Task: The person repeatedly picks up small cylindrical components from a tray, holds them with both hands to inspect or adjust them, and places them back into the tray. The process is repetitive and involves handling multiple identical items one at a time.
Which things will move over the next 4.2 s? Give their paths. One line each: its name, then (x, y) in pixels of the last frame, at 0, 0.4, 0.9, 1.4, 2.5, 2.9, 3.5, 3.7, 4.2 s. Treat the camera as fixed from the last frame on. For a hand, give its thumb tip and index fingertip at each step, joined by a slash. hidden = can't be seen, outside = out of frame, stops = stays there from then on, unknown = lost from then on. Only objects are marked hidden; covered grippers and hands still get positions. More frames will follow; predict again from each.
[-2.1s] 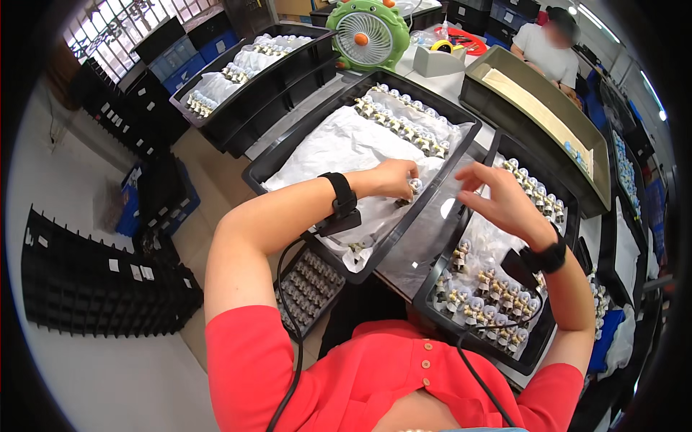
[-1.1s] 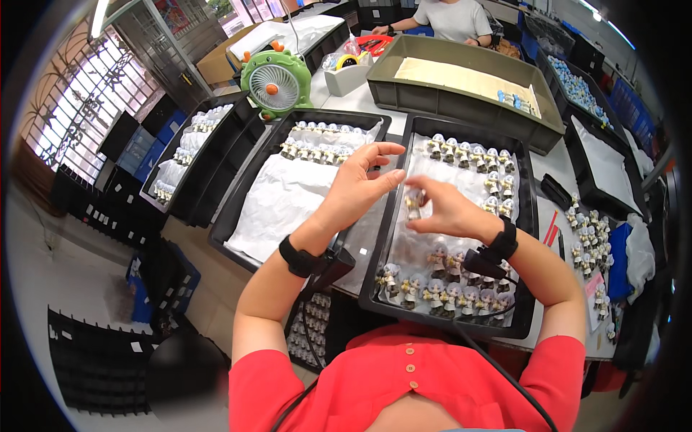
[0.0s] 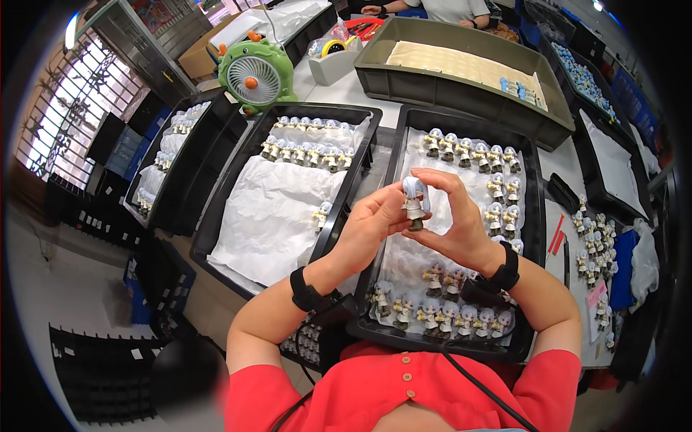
small blue-haired figurine: (414, 202) (414, 211) (414, 209) (406, 204) (308, 207) (306, 211) stops
left hand: (399, 194)/(413, 180) (403, 207)/(427, 188) (401, 201)/(427, 186) (399, 191)/(421, 178) (313, 208)/(300, 198) (316, 209)/(306, 199) (294, 195)/(281, 168) (279, 222)/(255, 194) (289, 259)/(276, 206)
right hand: (413, 231)/(418, 174) (407, 241)/(417, 177) (407, 245)/(415, 178) (415, 234)/(420, 169) (422, 213)/(417, 198) (423, 214)/(418, 202) (422, 222)/(415, 208) (420, 225)/(414, 210) (439, 279)/(435, 249)

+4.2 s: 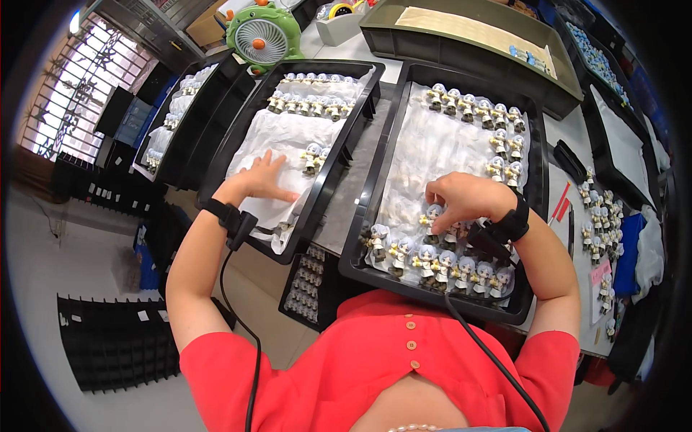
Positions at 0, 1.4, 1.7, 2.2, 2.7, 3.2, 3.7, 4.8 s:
small blue-haired figurine: (432, 221) (412, 130) (415, 128) (414, 137) (412, 135) (409, 138) (288, 124) (295, 156)
left hand: (291, 207)/(280, 157) (407, 136)/(408, 109) (397, 126)/(411, 111) (402, 125)/(432, 124) (391, 118)/(424, 118) (394, 122)/(425, 123) (309, 124)/(296, 116) (332, 117)/(337, 101)
right hand: (438, 230)/(435, 201) (414, 165)/(426, 95) (414, 166)/(435, 94) (409, 176)/(428, 95) (410, 174)/(427, 95) (411, 175)/(418, 136) (423, 157)/(424, 137) (449, 212)/(452, 194)

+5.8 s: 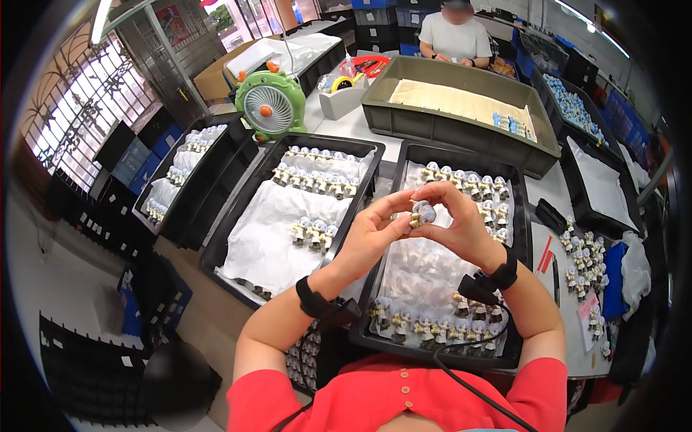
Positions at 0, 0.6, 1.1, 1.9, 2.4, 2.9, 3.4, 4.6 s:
small blue-haired figurine: (421, 214) (408, 208) (405, 214) (405, 215) (403, 214) (384, 210) (286, 219) (289, 225)
small blue-haired figurine: (487, 213) (487, 213) (487, 213) (487, 213) (487, 213) (487, 213) (487, 213) (485, 198)
left hand: (409, 215)/(411, 185) (402, 216)/(401, 182) (395, 209)/(403, 190) (391, 203)/(411, 192) (386, 202)/(402, 192) (381, 196)/(387, 184) (288, 221)/(284, 206) (422, 238)/(429, 219)
right hand: (413, 228)/(421, 191) (410, 239)/(419, 189) (408, 245)/(411, 192) (403, 248)/(420, 180) (407, 245)/(408, 210) (413, 235)/(417, 211) (425, 215)/(424, 206) (480, 206)/(482, 184)

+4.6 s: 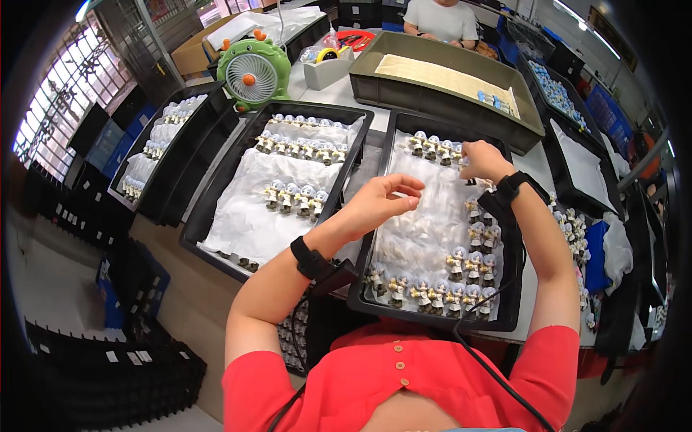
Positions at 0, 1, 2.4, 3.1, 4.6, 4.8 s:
small blue-haired figurine: (470, 170) (406, 174) (406, 179) (410, 170) (374, 163) (269, 158)
left hand: (417, 202)/(421, 186) (390, 164)/(407, 160) (385, 158)/(413, 160) (405, 188)/(393, 139) (380, 159)/(365, 144) (276, 162)/(267, 150)
right hand: (466, 177)/(467, 157) (401, 207)/(411, 156) (401, 212)/(413, 146) (410, 193)/(408, 148) (405, 197)/(415, 152) (412, 185)/(421, 143)

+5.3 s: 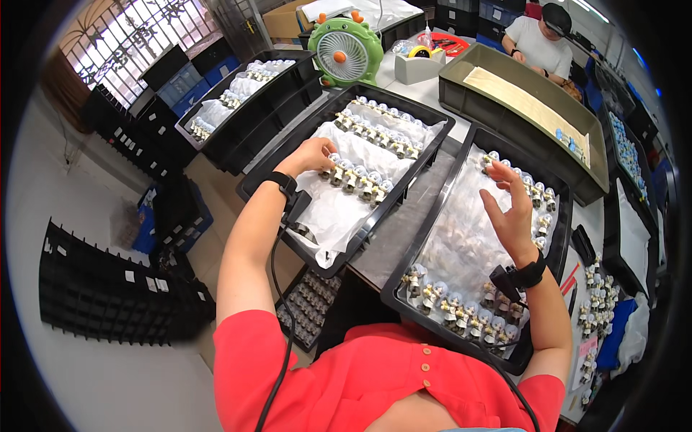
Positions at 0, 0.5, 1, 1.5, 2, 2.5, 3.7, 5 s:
small blue-haired figurine: (526, 239) (526, 239) (513, 215) (476, 187) (472, 187) (474, 186) (471, 194) (454, 168)
left hand: (332, 165)/(334, 153) (328, 147)/(328, 133) (482, 224)/(492, 198) (472, 200)/(473, 176) (465, 185)/(470, 169) (456, 178)/(463, 170) (458, 182)/(476, 194) (451, 162)/(450, 150)
right hand: (484, 192)/(495, 163) (508, 195)/(509, 185) (507, 214)/(512, 196) (464, 206)/(479, 176) (457, 220)/(483, 157) (463, 216)/(492, 158) (477, 192)/(465, 169) (470, 203)/(476, 187)

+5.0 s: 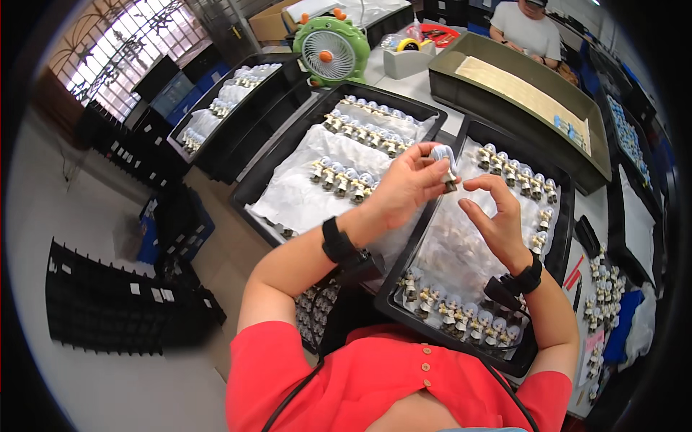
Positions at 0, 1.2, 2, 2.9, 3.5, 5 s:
small blue-haired figurine: (444, 167) (307, 165) stops
small blue-haired figurine: (486, 156) (486, 156) (472, 144) (460, 187) (459, 195) (450, 181)
left hand: (443, 161)/(442, 147) (337, 143)/(338, 128) (457, 188)/(451, 154) (449, 184)/(446, 170) (449, 178)/(468, 180) (453, 192)/(450, 158)
right hand: (465, 202)/(470, 186) (469, 186)/(470, 177) (471, 169)/(488, 106) (449, 220)/(485, 147) (448, 221)/(478, 157) (448, 210)/(465, 172)

